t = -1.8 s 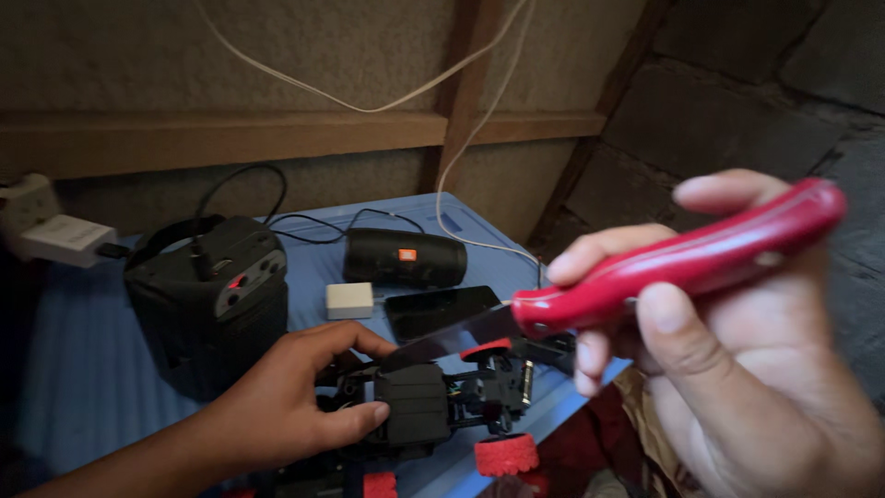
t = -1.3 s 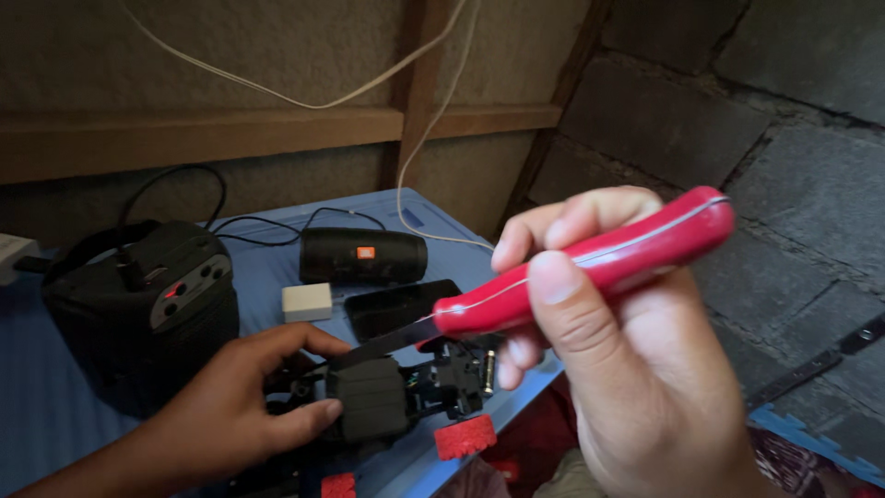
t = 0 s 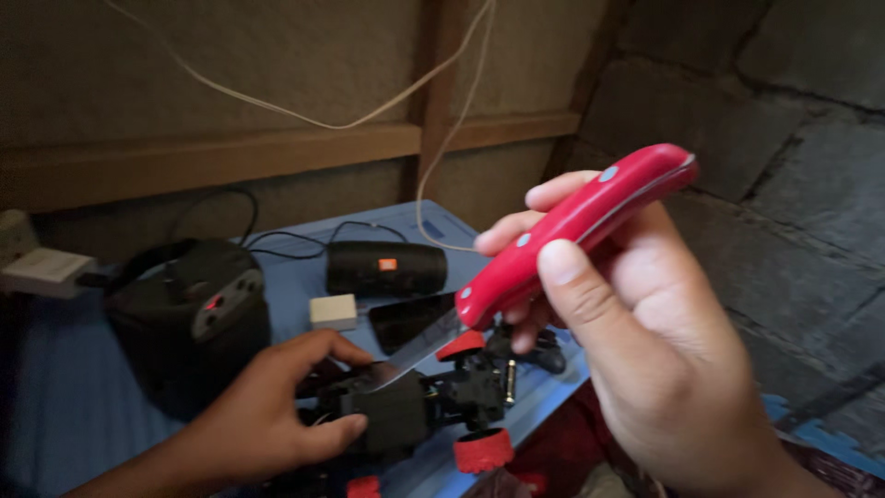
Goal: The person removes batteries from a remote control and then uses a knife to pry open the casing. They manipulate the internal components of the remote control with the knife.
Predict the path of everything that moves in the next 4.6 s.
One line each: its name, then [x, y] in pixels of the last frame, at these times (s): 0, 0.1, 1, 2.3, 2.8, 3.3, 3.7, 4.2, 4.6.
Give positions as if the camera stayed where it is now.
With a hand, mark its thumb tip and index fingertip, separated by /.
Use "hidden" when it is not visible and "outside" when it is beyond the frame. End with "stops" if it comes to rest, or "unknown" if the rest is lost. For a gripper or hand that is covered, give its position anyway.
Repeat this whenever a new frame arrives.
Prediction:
right hand: [559, 256]/[536, 202] [557, 258]/[536, 203] [519, 266]/[527, 150] [541, 262]/[529, 201] [588, 242]/[567, 198] [574, 235]/[543, 198] [591, 207]/[560, 171] [562, 206]/[544, 146] [555, 267]/[524, 212]

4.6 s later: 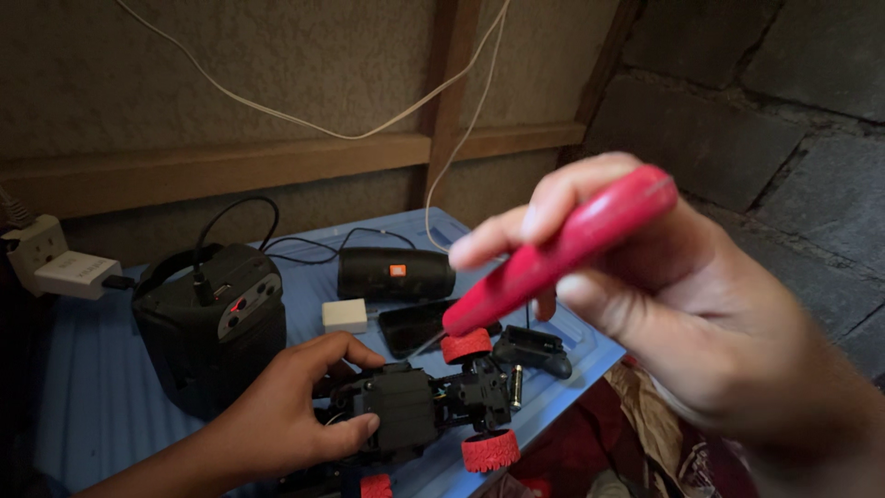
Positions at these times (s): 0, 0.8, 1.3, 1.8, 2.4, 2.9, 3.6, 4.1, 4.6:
red-handled knife: [489, 296] [505, 291] [514, 292] [509, 292] [497, 284] [494, 289] [529, 323] [533, 336] [551, 365]
right hand: [563, 273]/[535, 222] [573, 265]/[562, 221] [648, 194]/[598, 210] [606, 235]/[573, 188] [470, 323]/[463, 287] [445, 336]/[453, 315] [460, 344]/[457, 328] [462, 348]/[446, 333] [439, 384]/[433, 372]

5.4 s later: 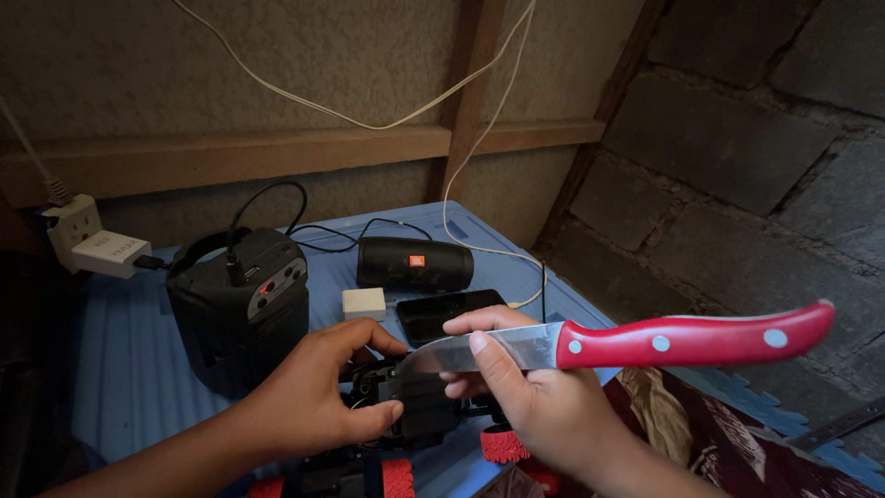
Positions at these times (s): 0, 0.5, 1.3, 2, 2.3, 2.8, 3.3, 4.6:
red-handled knife: [588, 346] [585, 343] [581, 379] [591, 330] [595, 340] [592, 350] [589, 341] [550, 276]
left hand: [397, 415]/[405, 358] [396, 415]/[403, 358] [396, 415]/[402, 360] [397, 416]/[405, 358] [398, 415]/[403, 361] [397, 417]/[407, 357] [396, 415]/[402, 363] [387, 347]/[412, 370]
right hand: [481, 338]/[451, 333] [475, 338]/[454, 358] [449, 387]/[443, 374] [480, 339]/[460, 333] [479, 338]/[458, 334] [472, 346]/[454, 339] [452, 350]/[444, 337] [432, 348]/[436, 349]

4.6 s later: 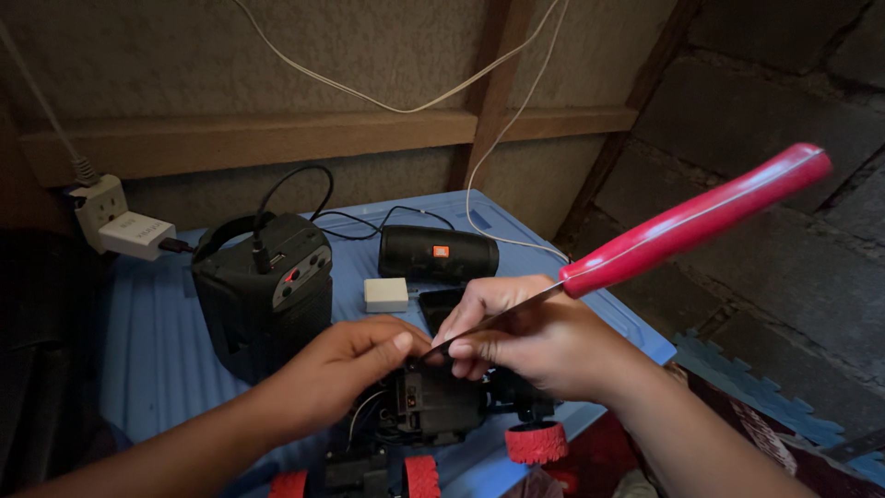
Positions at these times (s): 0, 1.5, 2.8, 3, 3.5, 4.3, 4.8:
red-handled knife: [589, 273] [572, 271] [559, 250] [553, 259] [573, 329] [632, 263] [607, 280]
left hand: [412, 340]/[436, 364] [427, 375]/[427, 364] [431, 399]/[429, 337] stops
right hand: [460, 344]/[464, 345] [502, 295]/[491, 313] [504, 300]/[474, 293] [488, 303]/[459, 302] [505, 360]/[468, 378] [541, 308]/[538, 289] [519, 326]/[511, 312]

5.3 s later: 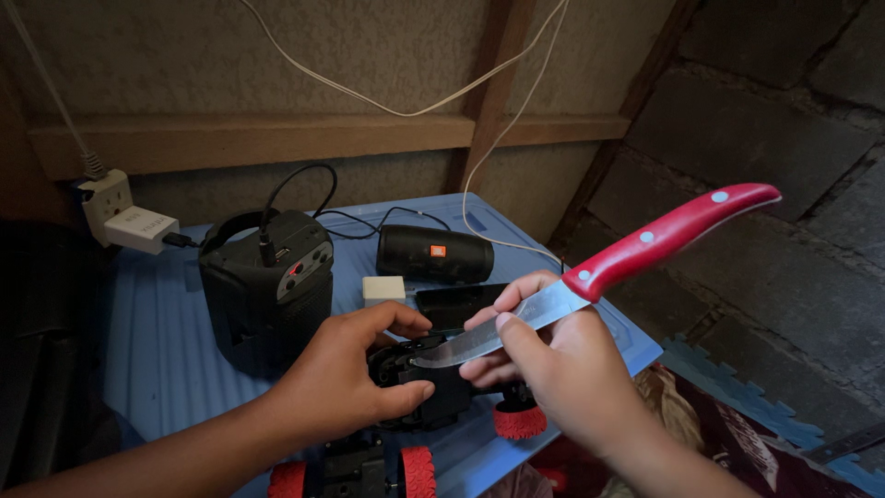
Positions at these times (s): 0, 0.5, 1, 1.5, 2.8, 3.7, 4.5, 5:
red-handled knife: [589, 277] [562, 269] [569, 277] [583, 281] [561, 286] [590, 321] [603, 319] [587, 276]
right hand: [505, 316]/[501, 300] [479, 325]/[469, 310] [482, 328]/[468, 325] [494, 324]/[483, 320] [475, 337]/[456, 344] [477, 338]/[458, 336] [476, 335]/[475, 330] [474, 327]/[463, 334]

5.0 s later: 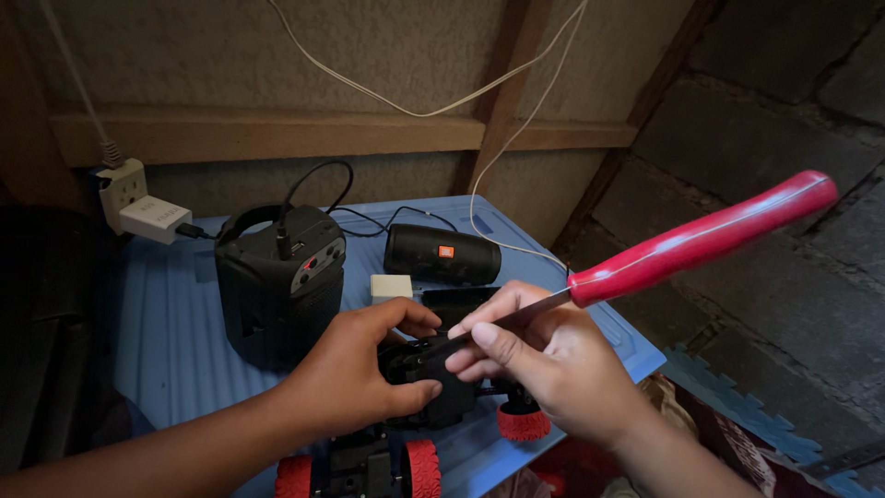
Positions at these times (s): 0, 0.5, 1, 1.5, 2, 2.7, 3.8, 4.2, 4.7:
red-handled knife: [599, 282] [588, 280] [580, 273] [568, 275] [572, 313] [576, 306] [617, 340] [654, 322] [619, 319]
left hand: [435, 393]/[433, 327] [435, 393]/[435, 327] [435, 391]/[434, 327] [433, 389]/[428, 349] [430, 356]/[437, 353] [431, 353]/[432, 353] [403, 339]/[424, 334] [410, 381]/[430, 335] [423, 390]/[432, 336]
right hand: [484, 329]/[472, 335] [488, 310]/[467, 330] [479, 316]/[479, 322] [476, 332]/[482, 338] [473, 363]/[475, 355] [475, 357]/[476, 354] [485, 369]/[485, 358] [512, 316]/[492, 304] [507, 315]/[464, 326]

